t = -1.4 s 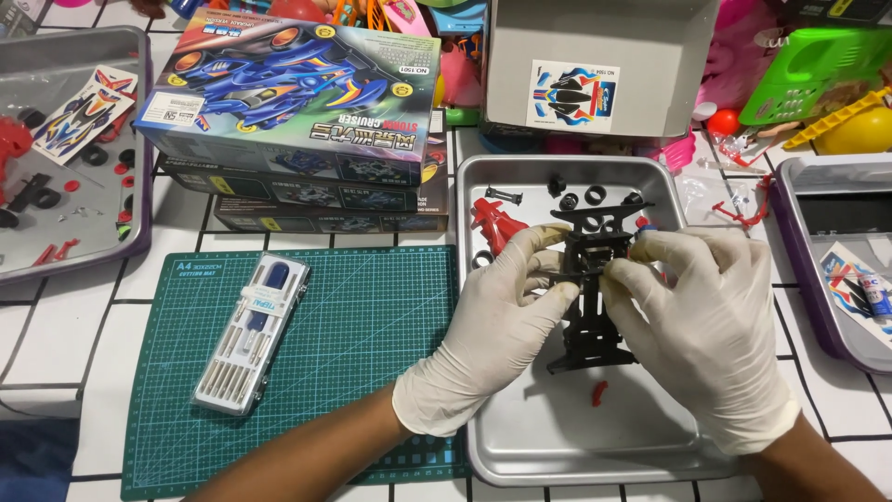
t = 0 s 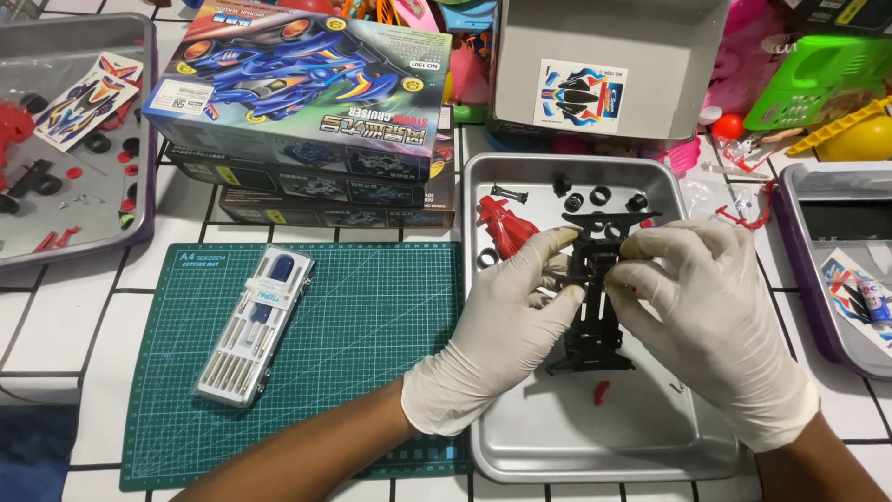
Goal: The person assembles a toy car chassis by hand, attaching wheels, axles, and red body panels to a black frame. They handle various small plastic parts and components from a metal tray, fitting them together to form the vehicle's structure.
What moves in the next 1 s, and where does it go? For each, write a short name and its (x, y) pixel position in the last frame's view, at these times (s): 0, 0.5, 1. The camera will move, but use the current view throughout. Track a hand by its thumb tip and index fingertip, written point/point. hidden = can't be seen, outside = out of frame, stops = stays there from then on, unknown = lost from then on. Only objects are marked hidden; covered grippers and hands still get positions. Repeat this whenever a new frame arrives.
right hand: (613, 274)/(620, 273) (621, 279)/(638, 257) (623, 272)/(622, 267)

